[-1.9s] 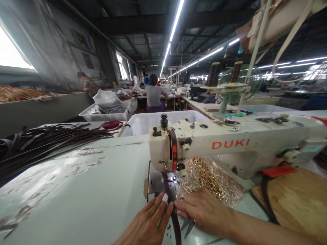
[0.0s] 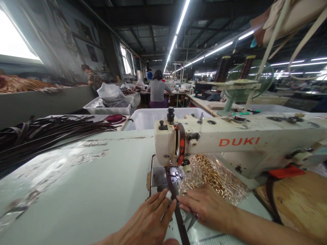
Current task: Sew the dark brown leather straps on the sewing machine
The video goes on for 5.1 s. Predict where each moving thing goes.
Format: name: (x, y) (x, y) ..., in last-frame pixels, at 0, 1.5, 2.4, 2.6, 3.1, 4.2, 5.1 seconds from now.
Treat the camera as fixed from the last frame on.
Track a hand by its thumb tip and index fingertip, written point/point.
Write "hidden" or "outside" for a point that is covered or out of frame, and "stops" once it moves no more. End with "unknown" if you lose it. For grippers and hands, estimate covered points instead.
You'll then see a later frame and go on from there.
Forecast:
dark brown leather strap: (176, 206) (169, 177) hidden hidden (145, 150) (138, 156) (173, 195)
left hand: outside/(177, 202) (172, 190)/(174, 190) (166, 188)/(174, 167) (164, 192)/(170, 170) (168, 196)/(167, 172) (156, 192)/(171, 183) (167, 235)/(183, 217)
right hand: (183, 207)/(180, 203) (183, 206)/(183, 205) (183, 205)/(184, 205) (184, 206)/(185, 206) (183, 206)/(185, 207) (185, 206)/(186, 206) (183, 206)/(184, 205)

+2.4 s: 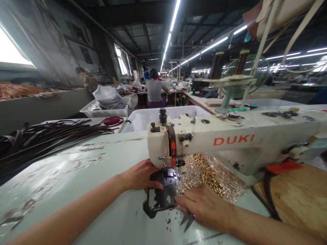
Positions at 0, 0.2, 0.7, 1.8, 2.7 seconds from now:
dark brown leather strap: hidden hidden (141, 152) (134, 159) (171, 197)
left hand: (163, 190)/(171, 168) (161, 194)/(167, 171) (165, 198)/(164, 173) (153, 194)/(168, 184) (165, 237)/(181, 218)

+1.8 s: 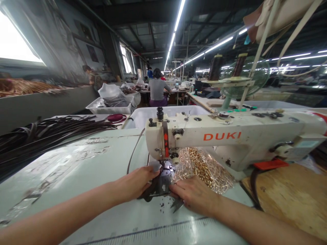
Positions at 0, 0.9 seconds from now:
dark brown leather strap: (134, 151) (165, 185)
left hand: (150, 181)/(163, 175) (158, 217)/(172, 202)

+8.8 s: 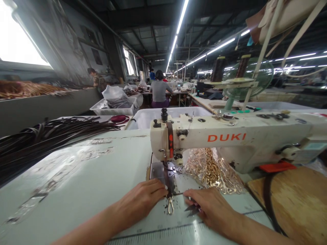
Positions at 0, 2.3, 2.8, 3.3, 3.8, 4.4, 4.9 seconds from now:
dark brown leather strap: (267, 193) (269, 213) (195, 202) (106, 189) (109, 151) (110, 150) (112, 148)
thread snips: (193, 208) outside outside outside (195, 212) (211, 168) (203, 172)
right hand: (200, 208)/(189, 204) outside unknown

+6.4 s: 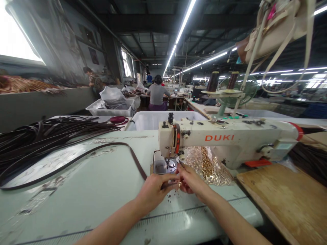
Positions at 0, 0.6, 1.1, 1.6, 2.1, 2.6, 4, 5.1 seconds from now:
dark brown leather strap: (110, 144) (111, 143) (110, 147) (106, 147) (103, 147) (106, 147) (113, 142) (124, 139)
thread snips: (181, 165) (189, 174) (186, 179) (177, 182) (183, 178) (189, 174) (178, 168) hidden
gold metal snap hook: (179, 184) (180, 174) (179, 172) (178, 175) (177, 177) (176, 180) (170, 168) (173, 184)
left hand: (177, 186)/(182, 180) (175, 181)/(171, 177) (170, 179)/(171, 185) (169, 180)/(173, 181) (168, 183)/(175, 169) (172, 180)/(173, 183) (168, 170)/(167, 176) unknown
right hand: (177, 161)/(175, 174) (181, 173)/(182, 182) (181, 176)/(179, 181) (180, 186)/(173, 175) (180, 188)/(168, 177) (180, 177)/(174, 178) (169, 169)/(171, 175) (176, 176)/(168, 176)

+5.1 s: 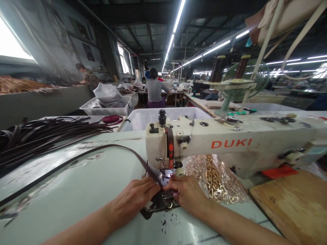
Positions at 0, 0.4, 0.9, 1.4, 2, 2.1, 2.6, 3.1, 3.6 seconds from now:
dark brown leather strap: (105, 146) (107, 147) (118, 148) (112, 147) (108, 148) (107, 148) (108, 148) (103, 153) (94, 149)
gold metal snap hook: (169, 202) (164, 195) (165, 190) (162, 190) (163, 190) (163, 189) (161, 186) (159, 185) hidden
right hand: (174, 190)/(163, 191) (175, 187)/(167, 185) (171, 188)/(168, 188) (173, 185)/(168, 186) (174, 184)/(168, 182) (174, 184)/(169, 183) (179, 179)/(175, 177) (174, 183)/(168, 176) (173, 191)/(164, 188)

